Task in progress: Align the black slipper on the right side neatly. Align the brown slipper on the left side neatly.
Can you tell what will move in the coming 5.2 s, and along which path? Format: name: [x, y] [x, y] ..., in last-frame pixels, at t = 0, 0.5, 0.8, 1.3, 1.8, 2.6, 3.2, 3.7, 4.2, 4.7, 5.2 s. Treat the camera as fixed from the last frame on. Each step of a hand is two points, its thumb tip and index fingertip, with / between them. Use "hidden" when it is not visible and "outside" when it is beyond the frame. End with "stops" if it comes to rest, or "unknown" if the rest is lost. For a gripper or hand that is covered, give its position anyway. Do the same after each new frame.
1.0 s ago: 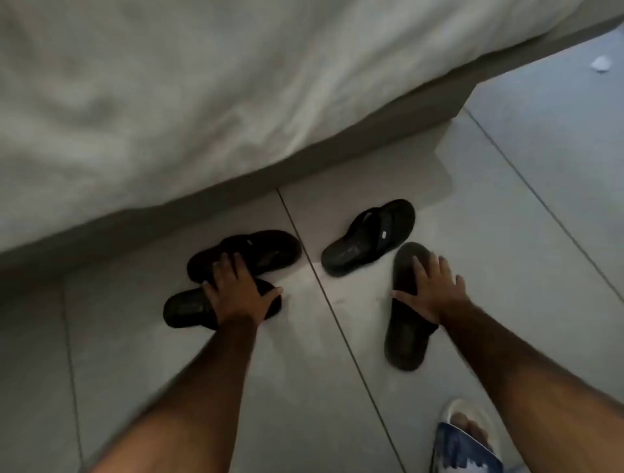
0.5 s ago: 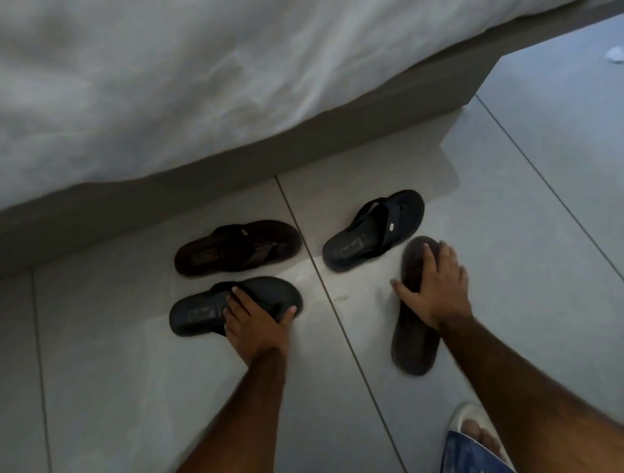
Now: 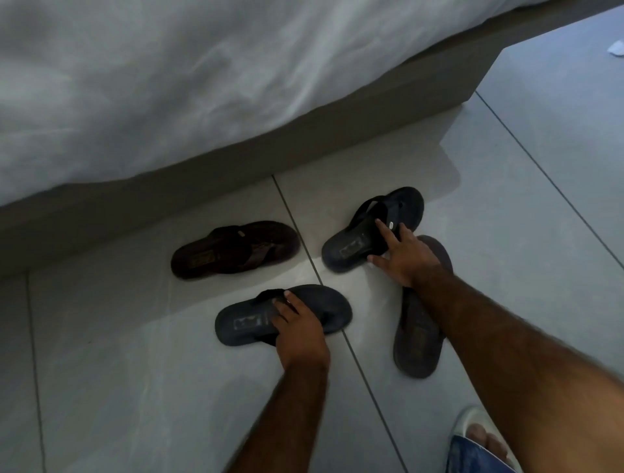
black flip-flop slipper: [283, 315] [277, 298] [313, 261] [346, 220] [338, 214] [382, 180] [389, 182] [395, 180] [402, 193] [402, 199] [402, 199]
black flip-flop slipper: [373, 229] [392, 246] [387, 256] [385, 253] [370, 250] [358, 218] [356, 213] [355, 201] [363, 216] stops
brown flip-flop slipper: [422, 308] [422, 308] [422, 308] [422, 308] [422, 308] [422, 308] [422, 308] [422, 308] [422, 308] [432, 319] [332, 370]
left hand: [314, 339]/[282, 292] [318, 297]/[266, 268] [352, 254]/[311, 237] [354, 230]/[337, 199] [388, 281]/[358, 265] [372, 214]/[337, 191] [373, 254]/[352, 196] [370, 241]/[350, 180] [377, 258]/[360, 194] [289, 230]/[250, 209] [276, 248]/[255, 231]
right hand: [369, 255]/[381, 220] [396, 268]/[404, 253] [394, 279]/[396, 252] [385, 255]/[387, 225] [363, 216]/[347, 190] [395, 217]/[400, 191] [379, 225]/[399, 195] [388, 221]/[402, 193] [391, 237]/[407, 208] [446, 282]/[448, 258] [360, 333]/[369, 315]

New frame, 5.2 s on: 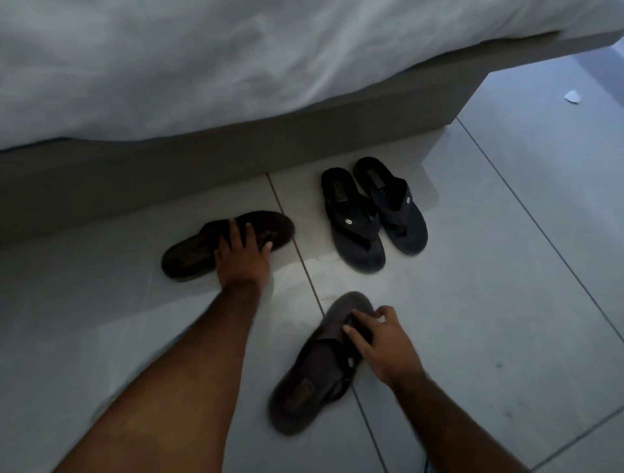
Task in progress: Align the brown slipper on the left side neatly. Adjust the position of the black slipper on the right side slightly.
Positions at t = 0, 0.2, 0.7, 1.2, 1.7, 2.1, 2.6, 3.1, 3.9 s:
brown flip-flop slipper: [227, 244] [231, 244] [231, 240] [234, 218] [239, 239] [242, 240] [252, 258] stops
brown flip-flop slipper: [321, 362] [284, 337] [234, 292] [226, 268] [203, 261] [201, 253] [209, 274] [202, 275] [202, 275]
left hand: [267, 243]/[246, 225] [270, 243]/[250, 224] [272, 271]/[252, 255] [238, 259]/[210, 253] [218, 250]/[205, 232] [212, 242]/[204, 223] [224, 265]/[214, 243] [252, 261]/[232, 228] [367, 269]/[354, 215]
right hand: [347, 330]/[355, 314] [310, 313]/[321, 294] [287, 248]/[288, 238] [251, 251]/[264, 226] [250, 277]/[254, 238] [251, 273]/[244, 237] [258, 292]/[251, 256] [287, 267]/[285, 231] [389, 228]/[396, 212]

